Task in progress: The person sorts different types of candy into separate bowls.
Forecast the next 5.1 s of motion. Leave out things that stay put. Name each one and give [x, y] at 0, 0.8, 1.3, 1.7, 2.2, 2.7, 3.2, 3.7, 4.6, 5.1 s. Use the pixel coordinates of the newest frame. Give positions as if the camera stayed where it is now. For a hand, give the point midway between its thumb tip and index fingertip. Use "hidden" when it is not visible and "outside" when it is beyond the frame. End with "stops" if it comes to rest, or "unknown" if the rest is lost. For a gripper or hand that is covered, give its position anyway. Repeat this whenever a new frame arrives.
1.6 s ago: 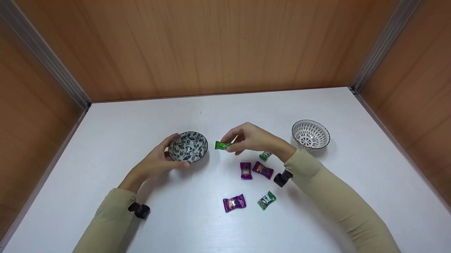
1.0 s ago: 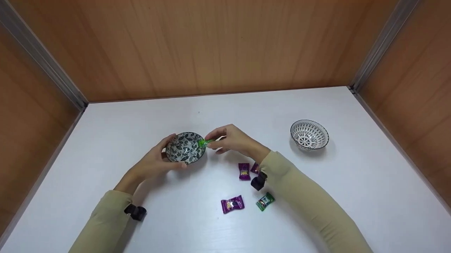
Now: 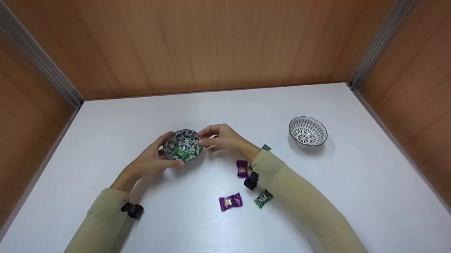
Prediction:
right hand: [195, 140] [200, 140] [213, 150] [230, 163] [249, 182] [259, 193] [259, 200] stops

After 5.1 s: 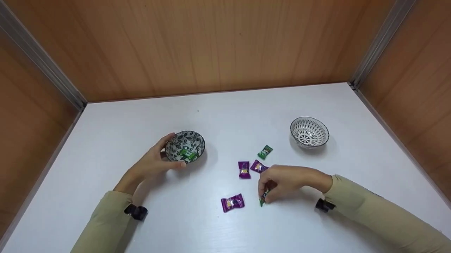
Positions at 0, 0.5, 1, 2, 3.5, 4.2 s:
green wrapped candy: [264, 197] [254, 186] [230, 171] [204, 153] [192, 153] [192, 150]
right hand: [261, 200] [250, 188] [230, 174] [207, 157] [193, 155] [195, 146]

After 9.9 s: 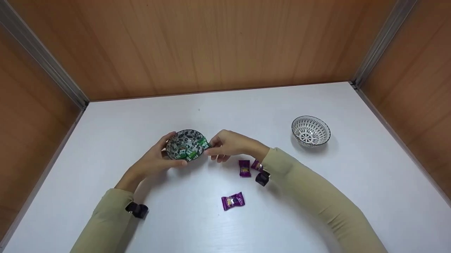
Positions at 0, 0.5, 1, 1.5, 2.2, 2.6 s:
green wrapped candy: [203, 144] [197, 145] [194, 147] stops
right hand: [205, 155] [200, 156] [199, 152] [197, 147] [200, 146] [203, 144]

